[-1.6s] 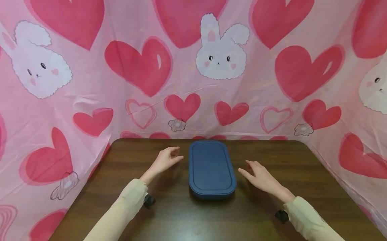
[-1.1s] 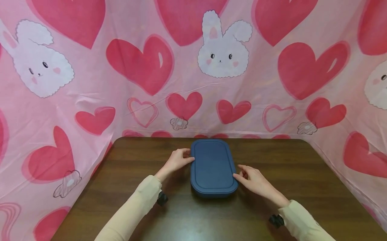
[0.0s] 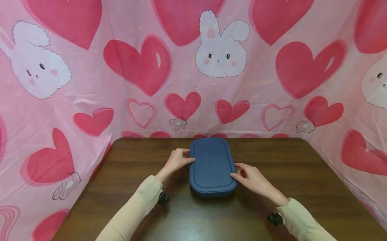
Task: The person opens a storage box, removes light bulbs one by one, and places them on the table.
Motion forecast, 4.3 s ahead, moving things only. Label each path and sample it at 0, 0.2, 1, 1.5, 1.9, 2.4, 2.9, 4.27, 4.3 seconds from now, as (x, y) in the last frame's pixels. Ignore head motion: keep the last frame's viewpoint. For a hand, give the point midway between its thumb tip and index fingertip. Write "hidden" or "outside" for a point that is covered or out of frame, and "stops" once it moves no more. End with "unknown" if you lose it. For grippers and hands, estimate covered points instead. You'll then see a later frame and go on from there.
dark blue box lid: (212, 165) (211, 164) (199, 162) (193, 165) (187, 166) (179, 166) (171, 167) (151, 171) (151, 172)
left hand: (193, 156) (192, 156) (180, 153) (173, 155) (167, 156) (160, 157) (152, 158) (132, 163) (132, 163)
right hand: (232, 171) (232, 171) (220, 172) (213, 175) (207, 177) (198, 178) (191, 179) (169, 184) (169, 185)

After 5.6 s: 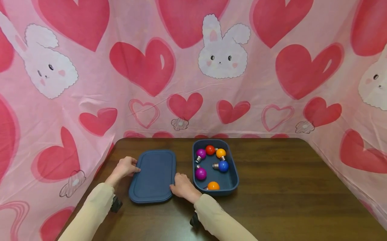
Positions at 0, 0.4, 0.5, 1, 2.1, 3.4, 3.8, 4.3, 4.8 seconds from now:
left hand: (136, 169) (137, 171) (137, 171) (137, 173) (141, 164) (174, 157) (182, 158) (191, 160) (195, 161)
right hand: (173, 184) (172, 185) (172, 186) (171, 187) (169, 183) (200, 169) (208, 175) (211, 183) (211, 187)

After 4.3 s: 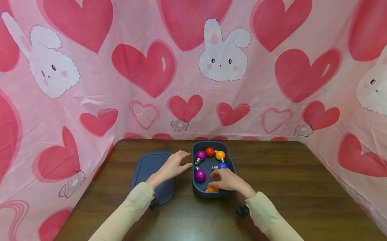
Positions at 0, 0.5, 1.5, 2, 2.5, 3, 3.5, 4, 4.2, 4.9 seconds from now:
orange light bulb: (212, 189) (212, 187) (213, 185) (217, 181) (226, 170) (239, 160) (250, 160) (254, 162) (255, 163) (258, 163)
right hand: (210, 185) (210, 189) (212, 186) (216, 180) (227, 169) (241, 159) (252, 160) (258, 162) (259, 162) (261, 164)

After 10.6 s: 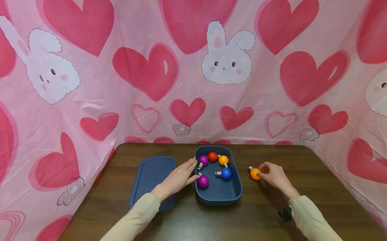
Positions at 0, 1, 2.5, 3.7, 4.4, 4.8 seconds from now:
blue light bulb: (226, 174) (226, 174) (226, 174) (224, 173) (223, 170) (229, 165)
right hand: (260, 174) (259, 173) (226, 167) (223, 177) (222, 174) (227, 167)

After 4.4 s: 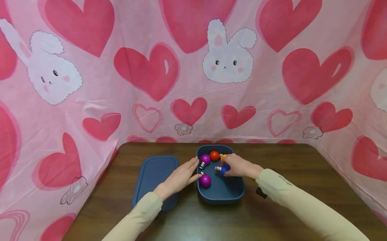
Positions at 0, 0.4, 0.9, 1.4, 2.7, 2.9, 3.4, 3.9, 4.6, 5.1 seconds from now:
blue light bulb: (225, 169) (230, 164) (242, 160) (253, 159) (268, 169) (268, 171) stops
right hand: (224, 173) (229, 166) (241, 161) (253, 160) (269, 170) stops

